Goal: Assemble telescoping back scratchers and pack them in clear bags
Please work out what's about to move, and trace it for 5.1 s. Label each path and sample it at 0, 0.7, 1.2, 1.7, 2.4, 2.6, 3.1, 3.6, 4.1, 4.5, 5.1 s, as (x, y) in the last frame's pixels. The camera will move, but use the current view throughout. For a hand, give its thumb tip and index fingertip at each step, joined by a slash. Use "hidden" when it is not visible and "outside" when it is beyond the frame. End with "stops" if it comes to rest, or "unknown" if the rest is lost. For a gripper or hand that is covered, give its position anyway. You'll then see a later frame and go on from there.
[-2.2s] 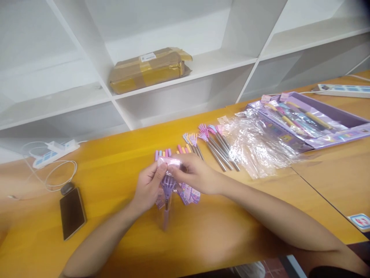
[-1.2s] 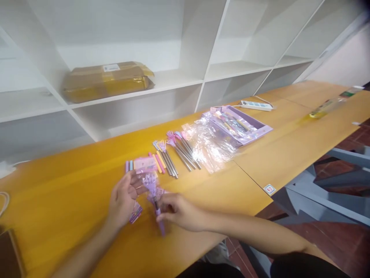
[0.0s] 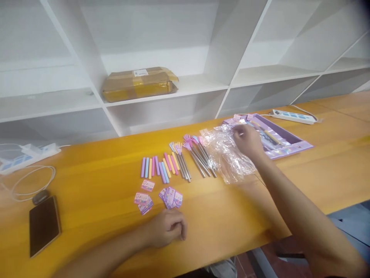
telescoping metal rod with purple claw: (183, 162) (183, 162) (183, 162) (183, 162) (183, 162) (183, 162) (185, 162) (198, 155) (214, 153) (221, 170) (198, 179)
purple handle grip: (143, 167) (143, 167) (143, 167) (143, 167) (143, 167) (143, 167) (143, 167) (143, 167) (145, 165) (166, 186) (163, 187)
left hand: (180, 226)/(184, 237) (124, 190)/(124, 192) (127, 196)/(129, 198) (130, 195)/(132, 196) (130, 194)/(134, 195) (130, 194)/(134, 195) (130, 194)/(134, 195) (141, 169)/(136, 168) (136, 169)/(137, 168) (151, 191)/(156, 185) (152, 196)/(158, 190)
right hand: (235, 133)/(232, 131) (196, 172)/(191, 174) (196, 172)/(192, 174) (187, 177)/(184, 172) (189, 174)/(191, 172) (191, 172)/(193, 173) (194, 174)/(191, 163) (202, 160)/(198, 154) (199, 161)/(194, 163) (197, 169)/(190, 175) (189, 182)/(185, 188)

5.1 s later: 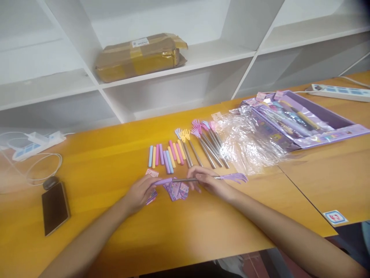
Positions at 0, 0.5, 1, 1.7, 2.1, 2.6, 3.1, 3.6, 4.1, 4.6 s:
telescoping metal rod with purple claw: (207, 178) (205, 180) (205, 180) (205, 181) (205, 182) (207, 185) (199, 173) (194, 168) (190, 172) (186, 180)
purple handle grip: (163, 181) (164, 185) (164, 186) (165, 189) (163, 186) (163, 188) (158, 181) (156, 178) (157, 181) (160, 185)
right hand: (195, 174)/(191, 180) (195, 175)/(190, 182) (195, 175)/(190, 183) (196, 174)/(190, 183) (196, 176)/(189, 184) (196, 180)/(189, 190) (209, 169)/(198, 165) (216, 152)/(209, 158) (207, 160)/(203, 163) (198, 170)/(192, 167)

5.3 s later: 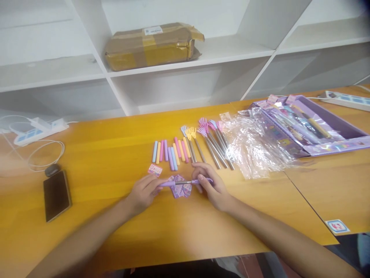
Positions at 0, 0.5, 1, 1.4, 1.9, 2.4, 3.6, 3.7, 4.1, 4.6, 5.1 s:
telescoping metal rod with purple claw: (190, 182) (189, 182) (177, 143) (169, 150) (162, 149) (157, 140) (201, 89) (202, 89) (200, 88) (205, 93) (208, 88)
purple handle grip: (166, 184) (166, 183) (153, 148) (131, 160) (114, 156) (109, 141) (54, 110) (57, 110) (56, 110) (71, 115) (60, 111)
left hand: (161, 187)/(168, 180) (161, 188)/(168, 181) (153, 155)/(152, 150) (145, 157)/(156, 155) (141, 154)/(146, 158) (135, 141)/(140, 147) (75, 115)/(69, 115) (74, 115)/(68, 114) (74, 112)/(72, 113) (79, 118)/(83, 118) (70, 115)/(76, 112)
right hand: (200, 176)/(193, 166) (198, 177)/(191, 164) (204, 140)/(195, 140) (198, 149)/(185, 153) (190, 149)/(183, 158) (182, 138)/(175, 143) (336, 76)/(319, 70) (335, 76)/(323, 67) (321, 78)/(322, 61) (311, 81)/(321, 66) (340, 76)/(338, 60)

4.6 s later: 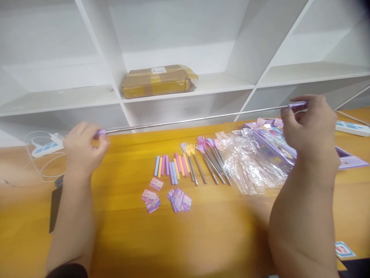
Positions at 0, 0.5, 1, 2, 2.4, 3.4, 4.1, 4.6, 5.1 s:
telescoping metal rod with purple claw: (199, 119) (201, 116) (199, 118) (174, 148) (175, 151) (165, 158) (180, 121) (184, 124) (186, 123)
purple handle grip: (97, 133) (91, 131) (95, 130) (139, 153) (138, 155) (123, 154) (66, 133) (65, 135) (75, 129)
left hand: (103, 135)/(104, 135) (97, 134)/(101, 131) (98, 134)/(104, 131) (155, 154)/(167, 145) (153, 158)/(169, 149) (149, 160)/(155, 159) (77, 137)/(78, 137) (90, 138)/(92, 136) (88, 135)/(82, 133)
right hand: (283, 112)/(288, 102) (303, 110)/(298, 98) (298, 111)/(286, 108) (204, 143)/(193, 148) (206, 149)/(192, 152) (194, 160)/(185, 163) (280, 115)/(264, 117) (282, 118)/(274, 115) (293, 125)/(275, 118)

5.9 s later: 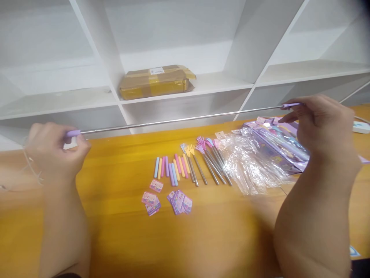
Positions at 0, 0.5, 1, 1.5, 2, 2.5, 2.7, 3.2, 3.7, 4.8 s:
telescoping metal rod with purple claw: (185, 119) (181, 121) (182, 129) (170, 149) (169, 151) (169, 152) (169, 153) (165, 157) (163, 158) (189, 121)
purple handle grip: (71, 134) (69, 135) (109, 140) (135, 153) (132, 153) (134, 154) (133, 152) (124, 153) (121, 153) (71, 136)
left hand: (83, 141)/(77, 139) (80, 142)/(74, 141) (123, 141)/(123, 138) (153, 151)/(154, 150) (148, 152)/(153, 151) (150, 154)/(156, 152) (152, 154)/(156, 153) (147, 160)/(154, 157) (146, 159)/(153, 158) (94, 139)/(97, 136)
right hand: (296, 110)/(281, 110) (287, 110)/(276, 112) (241, 122)/(232, 122) (194, 148)/(183, 147) (192, 151)/(184, 149) (194, 153)/(184, 152) (191, 155)/(184, 154) (182, 161)/(180, 162) (181, 162)/(180, 165) (278, 114)/(270, 110)

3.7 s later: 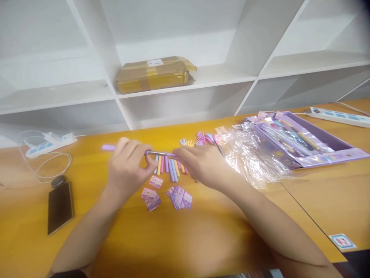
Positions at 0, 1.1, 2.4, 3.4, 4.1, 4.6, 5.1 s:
telescoping metal rod with purple claw: (162, 154) (189, 115) (195, 115) (169, 150) (168, 150) (167, 146) (177, 159)
purple handle grip: (119, 149) (65, 132) (66, 136) (136, 153) (155, 180) (151, 179) (164, 187)
empty clear plastic bag: hidden hidden hidden hidden (245, 143) (251, 139) (191, 132)
left hand: (145, 156)/(152, 155) (90, 135)/(93, 131) (98, 134)/(107, 129) (156, 154)/(163, 153) (169, 164)/(165, 162) (167, 157)/(170, 152) (186, 173)/(183, 168)
right hand: (181, 158)/(180, 161) (282, 108)/(274, 103) (272, 113)/(276, 98) (186, 156)/(178, 153) (229, 137)/(237, 135) (240, 132)/(246, 126) (194, 139)/(196, 138)

